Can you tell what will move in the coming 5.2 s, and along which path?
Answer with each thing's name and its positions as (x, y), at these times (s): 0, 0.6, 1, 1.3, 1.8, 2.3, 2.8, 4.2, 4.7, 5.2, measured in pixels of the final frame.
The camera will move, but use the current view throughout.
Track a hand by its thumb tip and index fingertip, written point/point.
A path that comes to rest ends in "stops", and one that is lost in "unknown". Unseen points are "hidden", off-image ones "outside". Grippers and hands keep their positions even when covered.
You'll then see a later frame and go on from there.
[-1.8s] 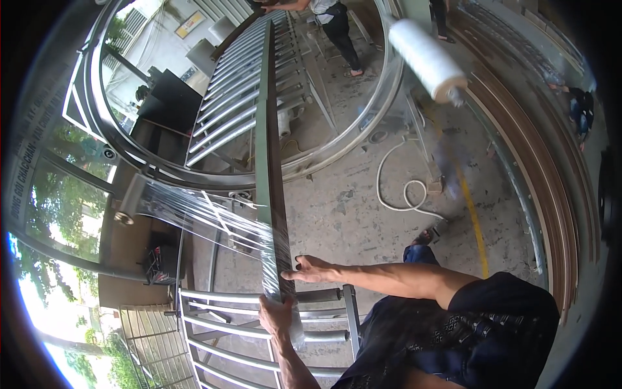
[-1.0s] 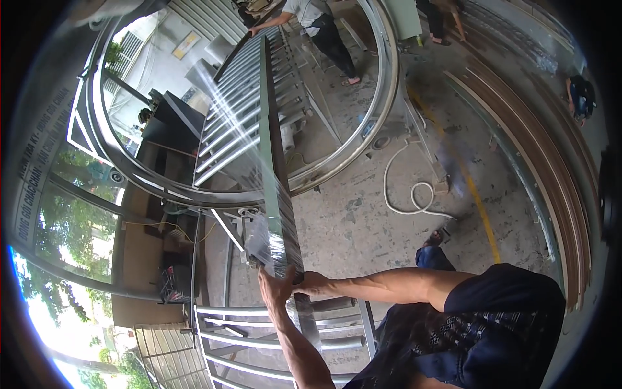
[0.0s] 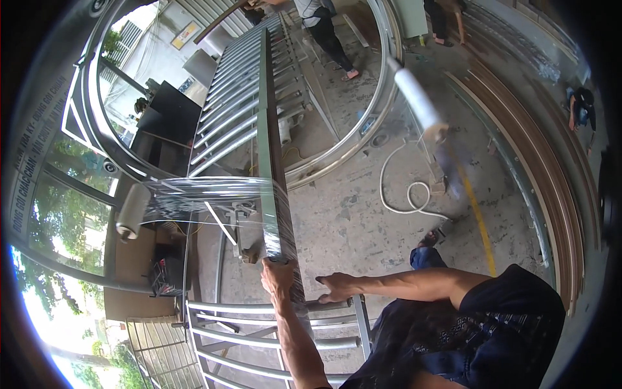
long green and brown profile bundle: (274, 199) (278, 192) (279, 188) (279, 202) (281, 207) (281, 199) (278, 193) (282, 214) (283, 209) (282, 216)
left hand: (294, 262)/(270, 261) (302, 278)/(283, 278) (302, 285)/(285, 286) (306, 303)/(289, 304) (311, 308)/(288, 311) (291, 259)/(259, 249) (299, 255)/(276, 252) (312, 309)/(290, 312) stops
right hand: (321, 303)/(320, 280) (343, 312)/(343, 300) (343, 313)/(343, 300) (340, 311)/(335, 286) (290, 294)/(315, 293) (294, 296)/(298, 285) (293, 287)/(298, 284) (348, 304)/(343, 295) (348, 305)/(345, 297) (331, 301)/(329, 287)

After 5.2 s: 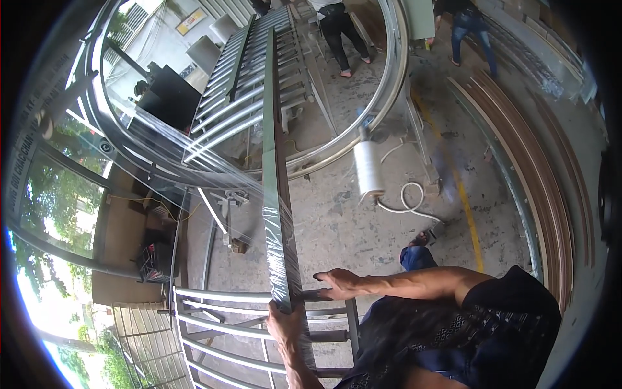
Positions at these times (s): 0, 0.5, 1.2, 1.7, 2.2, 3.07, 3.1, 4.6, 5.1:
long green and brown profile bundle: (277, 204) (277, 204) (278, 193) (274, 192) (276, 202) (278, 203) (278, 203) (274, 190) (270, 192)
left hand: (300, 304)/(279, 305) (299, 307)/(280, 307) (294, 254)/(256, 242) (286, 257)/(266, 254) (297, 300)/(274, 298) (299, 302)/(274, 299) (299, 302)/(274, 299) (285, 257)/(261, 251) (285, 285)/(263, 279)
right hand: (320, 293)/(319, 279) (293, 286)/(308, 278) (282, 288)/(293, 281) (321, 306)/(324, 296) (345, 305)/(337, 294) (347, 302)/(336, 288) (348, 302)/(337, 288) (305, 308)/(310, 294) (336, 307)/(334, 298)

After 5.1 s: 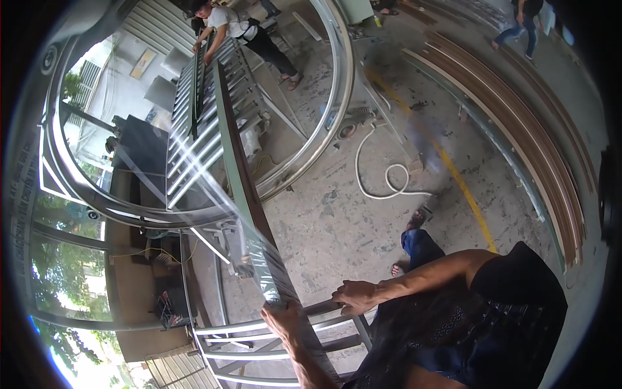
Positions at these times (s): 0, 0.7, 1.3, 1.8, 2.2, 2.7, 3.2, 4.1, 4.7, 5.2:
long green and brown profile bundle: (252, 219) (251, 225) (256, 229) (256, 233) (259, 232) (256, 224) (258, 228) (267, 242) (273, 253) (272, 246)
left hand: (290, 303)/(268, 302) (302, 338)/(277, 337) (303, 332)/(279, 332) (307, 326)/(281, 329) (293, 319)/(268, 317) (278, 263)/(246, 262) (286, 277)/(261, 279) (306, 316)/(285, 318) (314, 324)/(294, 328) (313, 320)/(292, 323)
right hand: (344, 311)/(341, 303) (341, 315)/(338, 306) (340, 311)/(336, 301) (303, 322)/(300, 304) (309, 328)/(301, 307) (316, 333)/(305, 312) (341, 312)/(331, 302) (354, 309)/(345, 302) (350, 312)/(345, 308) (346, 303)/(346, 303)

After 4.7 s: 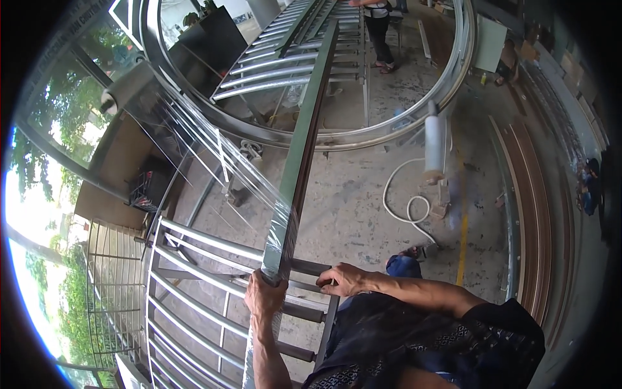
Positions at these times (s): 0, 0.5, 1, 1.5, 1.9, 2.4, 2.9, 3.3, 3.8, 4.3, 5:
long green and brown profile bundle: (291, 194) (294, 188) (294, 183) (294, 181) (293, 181) (292, 187) (291, 192) (291, 178) (293, 163) (292, 160) (295, 165)
left hand: (284, 282)/(262, 274) (286, 277)/(264, 268) (286, 274)/(264, 267) (287, 273)/(263, 269) (283, 283)/(262, 279) (277, 311)/(257, 302) (274, 314)/(254, 303) (270, 311)/(251, 300) (289, 236)/(263, 229) (282, 243)/(261, 241) (285, 274)/(262, 271)
right hand: (324, 290)/(320, 284) (325, 280)/(324, 280) (326, 280)/(324, 280) (326, 281)/(324, 282) (324, 281)/(323, 281) (324, 283)/(323, 283) (303, 280)/(310, 278) (270, 276)/(293, 278) (274, 285)/(282, 282) (293, 293)/(300, 290) (300, 292)/(303, 291)

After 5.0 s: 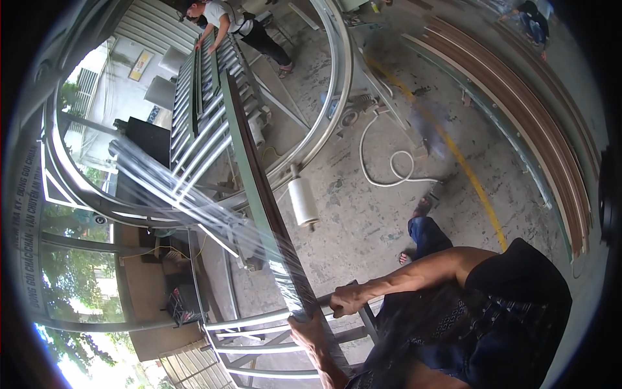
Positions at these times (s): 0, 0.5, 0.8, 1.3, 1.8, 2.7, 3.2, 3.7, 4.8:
long green and brown profile bundle: (265, 219) (264, 218) (267, 216) (267, 217) (267, 215) (265, 212) (266, 214) (270, 219) (278, 235)
left hand: (317, 308)/(299, 317) (322, 320)/(303, 328) (322, 319)/(303, 328) (318, 312)/(302, 322) (295, 309)/(278, 306) (291, 255)/(262, 258) (295, 276)/(269, 278) (307, 296)/(282, 297) (318, 307)/(294, 312)
right hand: (338, 315)/(342, 311) (329, 313)/(337, 309) (314, 315)/(334, 310) (302, 312)/(330, 307) (300, 307)/(326, 306) (298, 307)/(325, 308) (327, 320)/(338, 314) (332, 318)/(338, 312) (341, 306)/(343, 305)

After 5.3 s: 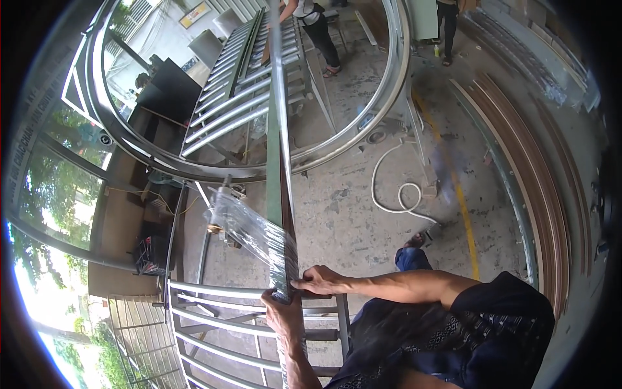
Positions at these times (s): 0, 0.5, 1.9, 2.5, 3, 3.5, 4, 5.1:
left hand: (296, 294)/(271, 293) (297, 293)/(272, 294) (297, 259)/(276, 260) (294, 263)/(274, 265) (294, 267)/(273, 270) (297, 294)/(277, 298) (299, 307)/(279, 310) (293, 264)/(271, 261)
right hand: (293, 286)/(310, 289) (283, 286)/(306, 286) (291, 291)/(301, 289) (305, 293)/(314, 295) (306, 292)/(313, 295) (306, 295)/(315, 300) (280, 287)/(307, 288) (290, 300)/(301, 297)

